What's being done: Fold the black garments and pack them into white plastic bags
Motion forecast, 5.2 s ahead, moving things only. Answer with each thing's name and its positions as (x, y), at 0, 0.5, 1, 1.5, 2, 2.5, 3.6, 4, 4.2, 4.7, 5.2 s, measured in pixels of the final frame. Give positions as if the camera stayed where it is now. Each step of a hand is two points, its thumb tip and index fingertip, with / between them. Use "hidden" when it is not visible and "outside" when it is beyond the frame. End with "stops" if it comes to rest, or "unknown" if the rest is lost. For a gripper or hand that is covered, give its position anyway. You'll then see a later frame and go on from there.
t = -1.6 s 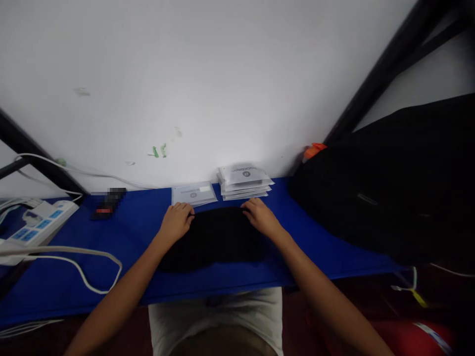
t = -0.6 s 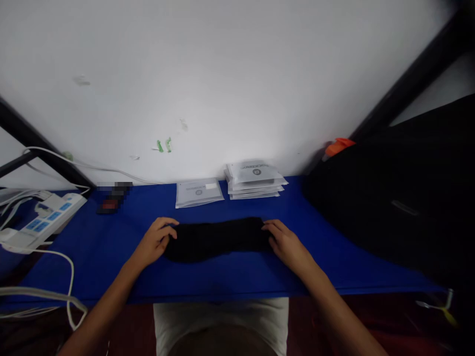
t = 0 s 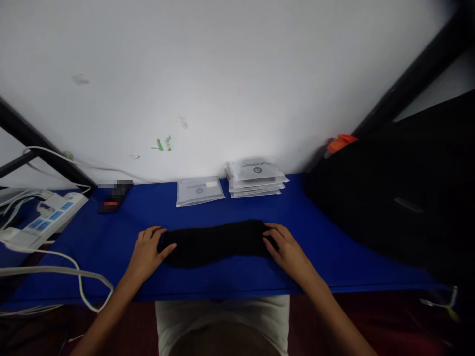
black garment: (215, 242) (201, 231) (222, 234) (217, 232) (231, 246) (225, 269) hidden hidden (218, 240) hidden hidden
white plastic zip bag: (200, 191) (200, 191) (200, 191) (200, 191) (200, 191) (201, 189) (216, 226) (219, 231) (222, 225) (219, 227) (211, 229)
left hand: (172, 243)/(167, 234) (166, 218)/(155, 210) (205, 227)/(207, 211) (191, 223)/(187, 220) (234, 274)/(237, 253) (193, 201)/(194, 201) (203, 263)/(234, 236) (199, 253)/(218, 247) (199, 250)/(209, 250) (199, 247)/(206, 249) (181, 240)/(186, 241)
right hand: (266, 238)/(262, 236) (248, 249)/(239, 247) (244, 251)/(237, 249) (245, 259)/(238, 251) (236, 267)/(230, 241) (231, 289)/(216, 259) (221, 252)/(212, 232) unknown

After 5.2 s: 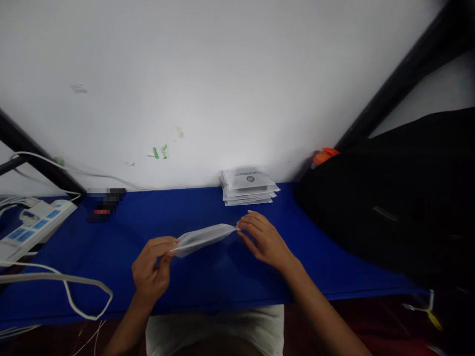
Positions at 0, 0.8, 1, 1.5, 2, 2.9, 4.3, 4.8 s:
white plastic zip bag: (205, 237) (247, 173) (245, 172) (249, 171) (253, 172) stops
left hand: (175, 249)/(181, 250) (206, 263)/(210, 256) (209, 262)/(212, 254) (209, 244)/(209, 234) (206, 222)/(204, 210) (211, 226)/(209, 210) (210, 226)/(208, 210) unknown
right hand: (239, 235)/(232, 227) (251, 191)/(246, 174) (253, 187)/(248, 173) (257, 187)/(253, 170) (243, 198)/(239, 180) (215, 227)/(211, 214) unknown

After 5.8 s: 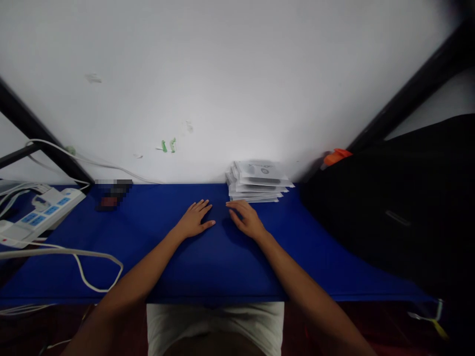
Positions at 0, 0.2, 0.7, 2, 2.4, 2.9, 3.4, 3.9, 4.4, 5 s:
black garment: hidden hidden hidden hidden hidden (201, 207) (203, 207) (200, 222) (217, 243) (209, 250)
white plastic zip bag: (263, 170) (263, 170) (263, 169) (196, 203) (209, 201) (206, 200) (207, 197) (203, 198) (205, 194) (205, 194)
left hand: (215, 222)/(213, 206) (215, 222)/(213, 206) (211, 214)/(207, 201) (214, 218)/(215, 216) (193, 202)/(194, 205) (177, 200)/(173, 197) (193, 202)/(193, 203) (186, 211)/(194, 205) (213, 225)/(209, 204) (197, 252)/(205, 220)
right hand: (232, 212)/(225, 205) (259, 194)/(256, 182) (268, 180)/(263, 175) (219, 218)/(213, 219) (232, 210)/(228, 212) (237, 204)/(239, 211) (212, 218)/(200, 212) (206, 223)/(203, 224) (238, 239)/(219, 224) (220, 258)/(215, 234)

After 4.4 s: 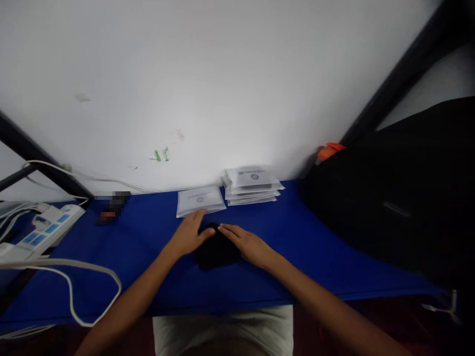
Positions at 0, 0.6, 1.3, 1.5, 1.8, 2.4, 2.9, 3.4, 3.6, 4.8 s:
black garment: (216, 248) (209, 256) (202, 245) (208, 243) (210, 245) (215, 243) (210, 240) (191, 266) stops
white plastic zip bag: (254, 177) (254, 177) (254, 177) (254, 177) (254, 177) (254, 177) (254, 177) (254, 177) (252, 177) (207, 237)
left hand: (211, 231)/(206, 209) (196, 259)/(202, 227) (148, 236)/(149, 225) (169, 238)/(172, 222) (194, 256)/(197, 245) (185, 227)/(191, 221) (188, 244)/(188, 241) (193, 276)/(194, 270) (201, 269)/(201, 244) (203, 252)/(206, 247)
right hand: (237, 242)/(217, 228) (219, 263)/(213, 239) (253, 258)/(236, 247) (259, 252)/(241, 245) (253, 247)/(246, 247) (245, 215)/(242, 213) (236, 242)/(233, 234) (255, 233)/(254, 230) (260, 195)/(254, 182) (238, 247)/(229, 250)

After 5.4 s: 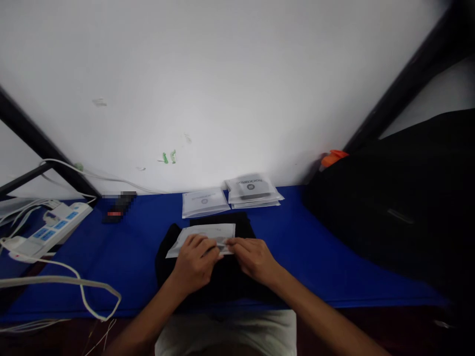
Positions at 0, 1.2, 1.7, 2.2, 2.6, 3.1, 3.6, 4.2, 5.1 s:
white plastic zip bag: (204, 238) (220, 238) (213, 217) (204, 201) stops
black garment: hidden hidden (248, 303) (239, 268) (238, 268) (225, 254) (216, 254) (205, 242) (216, 246)
left hand: (217, 252)/(220, 254) (206, 255)/(216, 246) (184, 220)/(196, 207) (206, 214)/(205, 202) (214, 210)/(212, 198) (215, 260)/(224, 230) (200, 247)/(215, 233) (165, 243)/(164, 227) (198, 259)/(198, 248)
right hand: (239, 251)/(229, 253) (219, 258)/(209, 249) (264, 306)/(245, 301) (252, 269)/(233, 259) (254, 277)/(230, 262) (249, 261)/(224, 244) (247, 264)/(220, 258) (256, 243)/(239, 243) (246, 225)/(238, 225)

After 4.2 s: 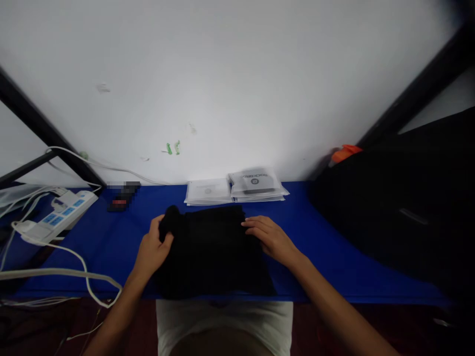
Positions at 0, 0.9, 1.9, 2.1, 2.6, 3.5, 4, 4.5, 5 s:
black garment: (208, 233) (219, 238) (211, 237) (209, 247) (215, 260) stops
white plastic zip bag: (254, 181) (254, 181) (254, 181) (254, 181) (246, 192) (216, 228) (215, 226) (231, 223) (229, 230)
left hand: (168, 233)/(167, 218) (200, 249)/(200, 239) (181, 243)/(181, 244) (182, 278)/(182, 275) (198, 277)/(189, 243) (195, 258)/(180, 225) (238, 244)/(238, 242) (197, 228)/(201, 229) (219, 253)/(219, 246)
right hand: (259, 236)/(242, 236) (249, 218)/(241, 218) (245, 236)/(243, 235) (257, 276)/(254, 272) (254, 213)/(244, 196) (241, 245)/(236, 237) (246, 244)/(235, 242) (266, 234)/(256, 233) (266, 251)/(255, 248)

